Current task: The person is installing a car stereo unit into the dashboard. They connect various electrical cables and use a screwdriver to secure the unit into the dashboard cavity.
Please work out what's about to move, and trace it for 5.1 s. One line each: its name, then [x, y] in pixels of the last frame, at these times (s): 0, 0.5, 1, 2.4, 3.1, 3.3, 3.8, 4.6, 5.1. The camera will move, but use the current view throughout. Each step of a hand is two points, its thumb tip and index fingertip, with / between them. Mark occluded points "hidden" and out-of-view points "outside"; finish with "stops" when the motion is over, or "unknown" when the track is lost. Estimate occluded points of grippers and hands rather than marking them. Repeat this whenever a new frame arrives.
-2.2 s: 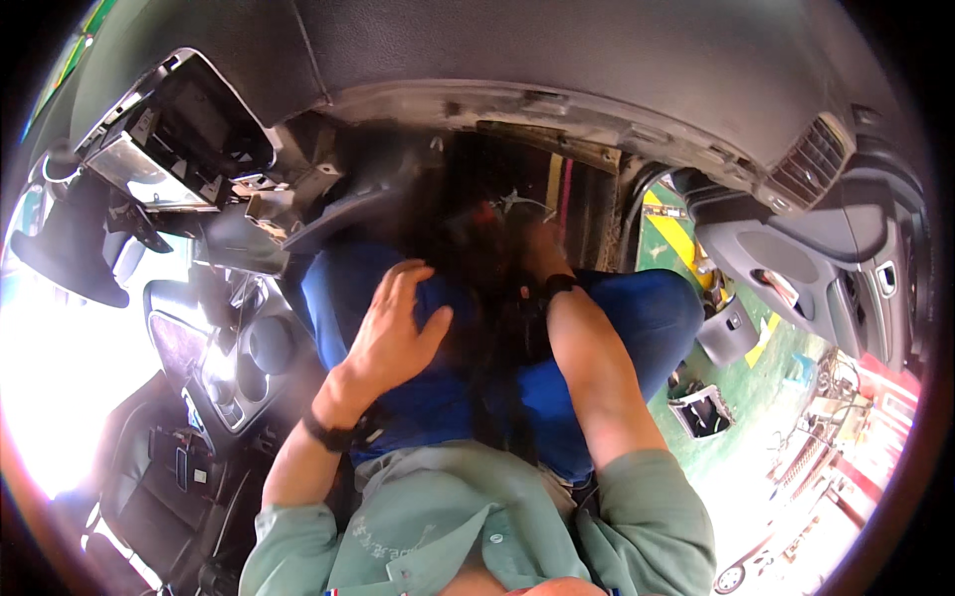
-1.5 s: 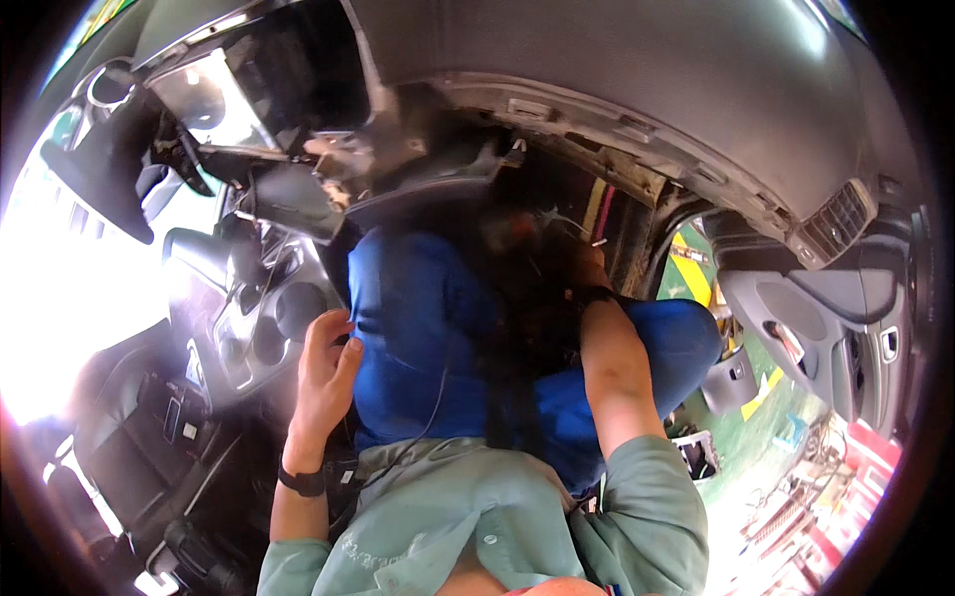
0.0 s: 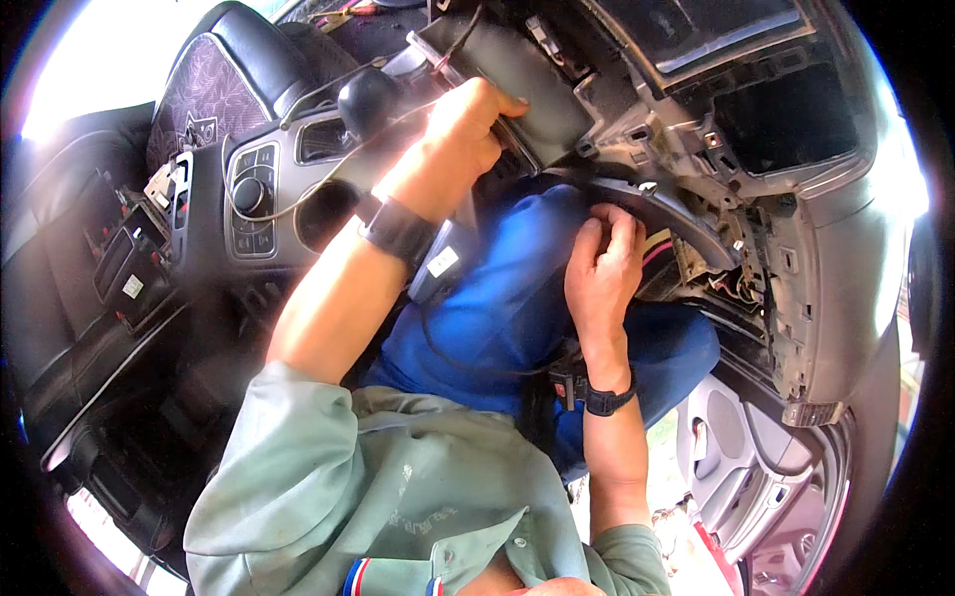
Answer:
dark gray stereo unit with chrome edge: [518, 89] [521, 122] [521, 122] [521, 122] hidden hidden hidden hidden [548, 159]
left hand: [516, 98]/[519, 87] [485, 238]/[485, 204] [471, 295]/[468, 268] [468, 147]/[454, 136] [508, 138]/[518, 126] [504, 120]/[519, 109] [514, 111]/[530, 103] [498, 130]/[484, 141] [485, 151]/[482, 143]
right hand: [596, 220]/[600, 210] [515, 223]/[514, 209] [504, 141]/[513, 123] [461, 229]/[478, 199] [453, 228]/[480, 202] [456, 225]/[480, 204] [458, 224]/[482, 202] [454, 222]/[479, 195] [664, 222]/[683, 194]

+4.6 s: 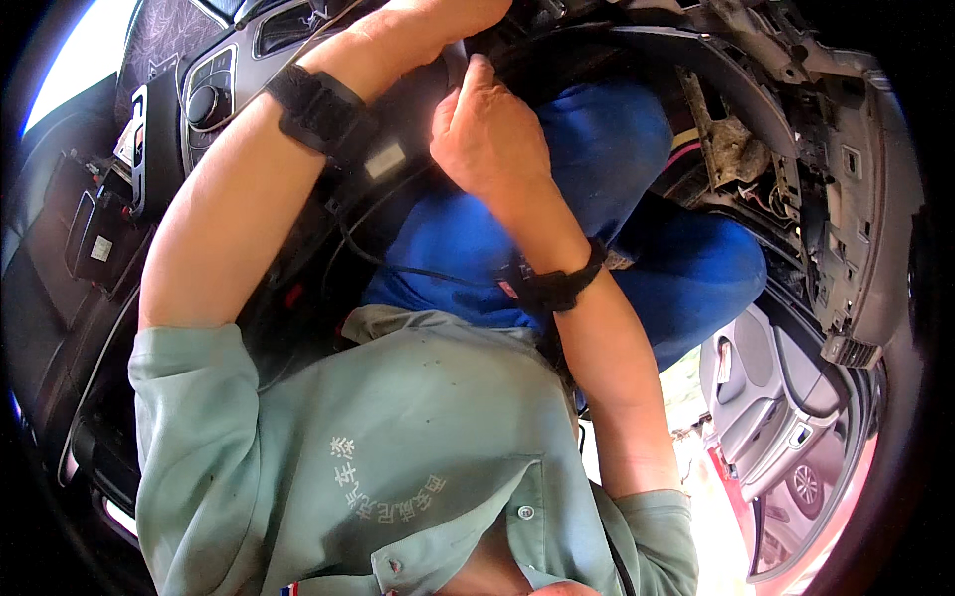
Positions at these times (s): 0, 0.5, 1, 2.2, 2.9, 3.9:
dark gray stereo unit with chrome edge: hidden [561, 3] outside outside outside outside
left hand: outside/[483, 8] [485, 22]/[482, 15] [497, 7]/outside outside [500, 22]/[523, 7] [470, 38]/[483, 23]
right hand: [454, 97]/[482, 67] [717, 92]/[741, 58] [709, 85]/[730, 82] [726, 91]/[736, 76] outside outside/[500, 9]

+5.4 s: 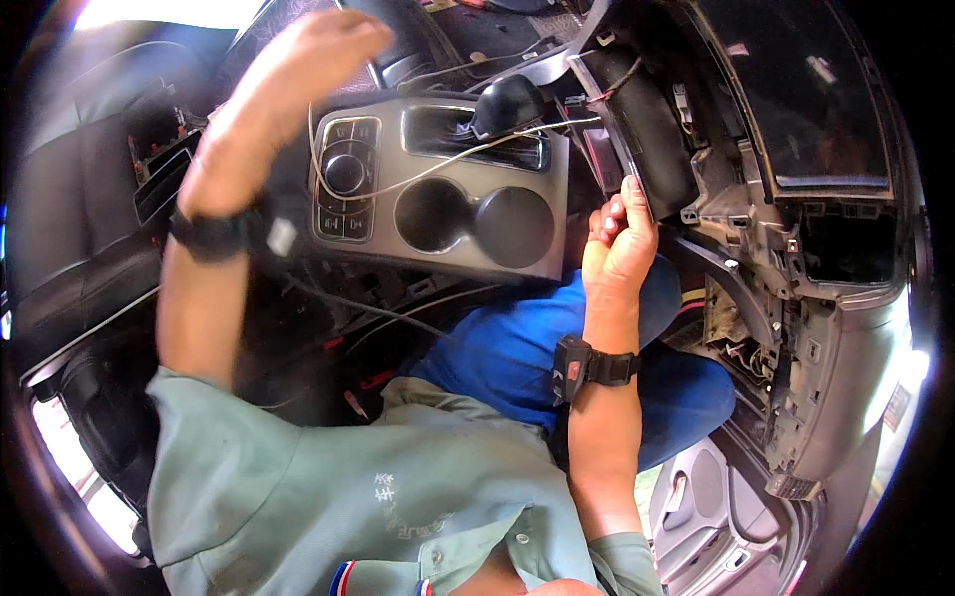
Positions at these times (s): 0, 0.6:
left hand: [377, 38]/[377, 38] [328, 27]/[317, 8]
right hand: [631, 178]/[626, 185] [587, 162]/[593, 157]

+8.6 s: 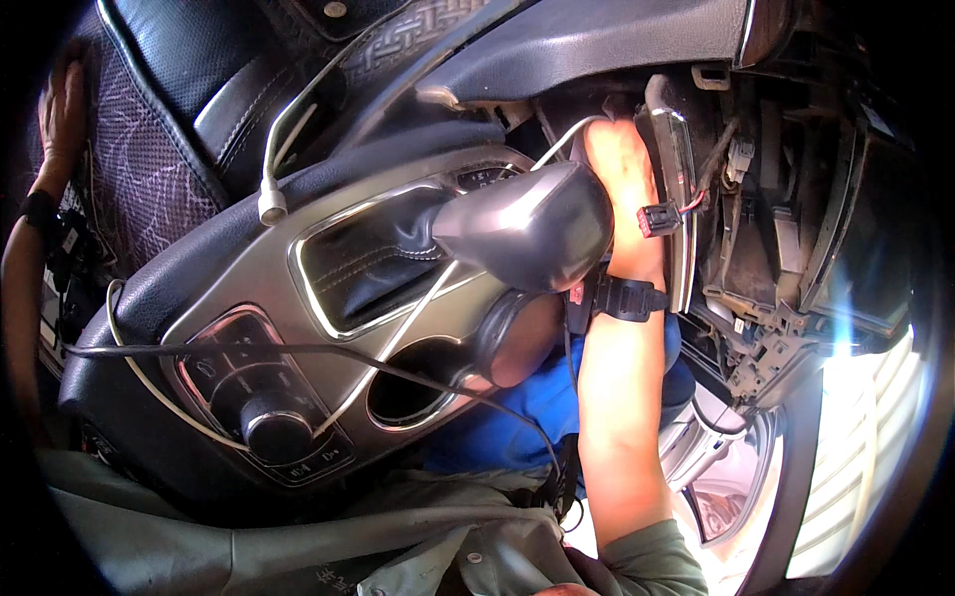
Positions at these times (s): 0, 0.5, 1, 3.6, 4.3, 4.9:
right hand: [593, 129]/[608, 132] [596, 128]/[612, 126] [609, 124]/[627, 119] [616, 134]/[608, 151] [602, 200]/[577, 201] [596, 239]/[635, 201]

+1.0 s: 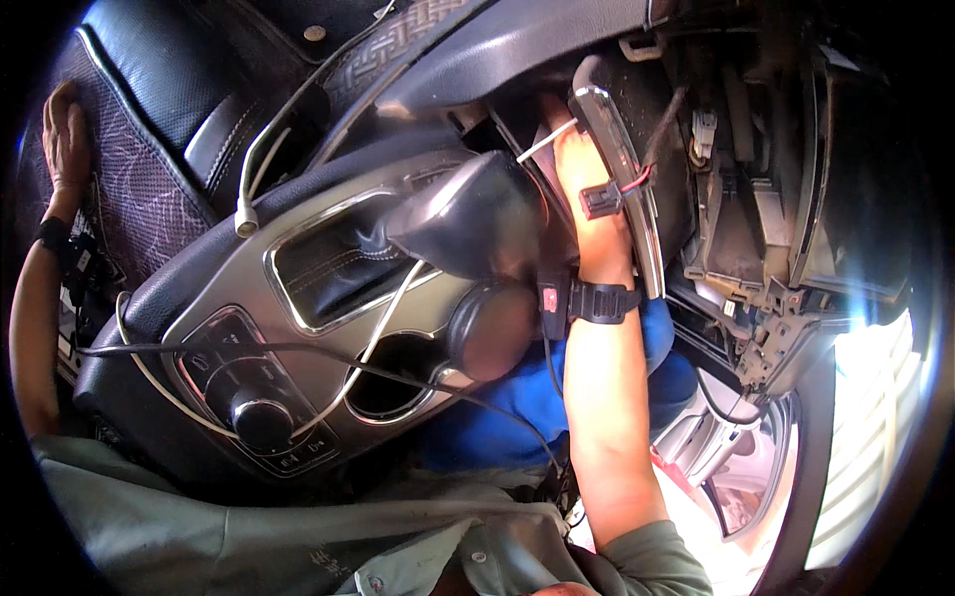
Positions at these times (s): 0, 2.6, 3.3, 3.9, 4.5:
dark gray stereo unit with chrome edge: [639, 173] [654, 178] [638, 178] [631, 171] [621, 162]
right hand: [572, 114]/[591, 107] [573, 122]/[568, 140] [567, 188]/[544, 193] [564, 227]/[600, 186] [553, 199]/[574, 165]

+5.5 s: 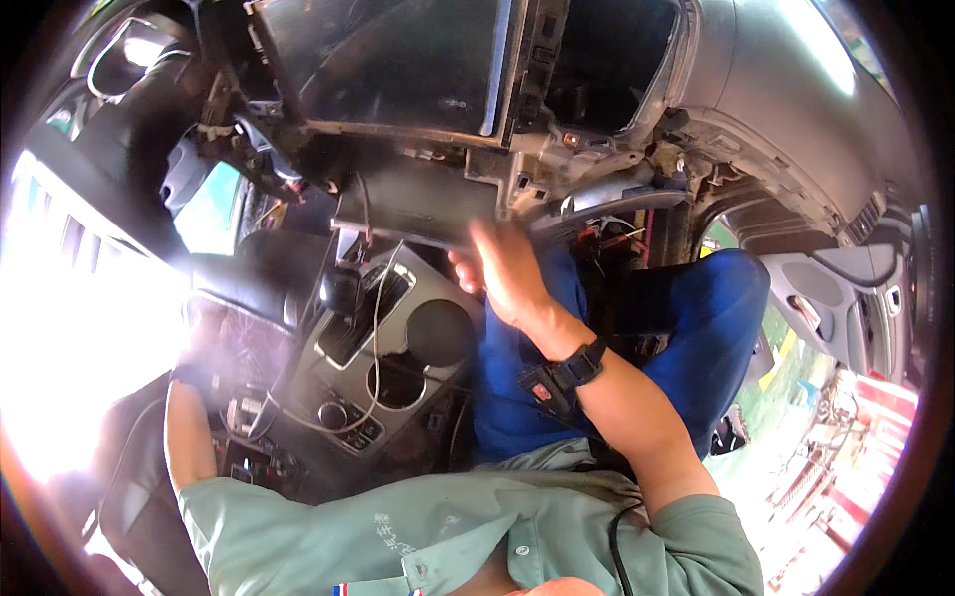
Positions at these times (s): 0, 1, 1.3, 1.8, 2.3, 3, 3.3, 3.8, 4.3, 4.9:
dark gray stereo unit with chrome edge: [418, 207] [427, 196] [427, 196] [427, 197] [422, 198] [455, 209] [457, 208] [459, 206] [462, 197] [449, 202]
left hand: [216, 305]/[211, 299] [366, 189]/[383, 186] [368, 191]/[385, 186] [372, 190]/[390, 186] [367, 195]/[380, 190] [389, 225]/[433, 229] [397, 230]/[446, 228] [418, 200]/[436, 188] [456, 226]/[459, 223] [432, 207]/[451, 197]
right hand: [478, 217]/[463, 241] [466, 221]/[459, 249] [468, 218]/[464, 248] [469, 221]/[464, 248] [493, 263]/[478, 278] [581, 287]/[569, 273] [610, 205]/[602, 178] [608, 210]/[611, 189] stops

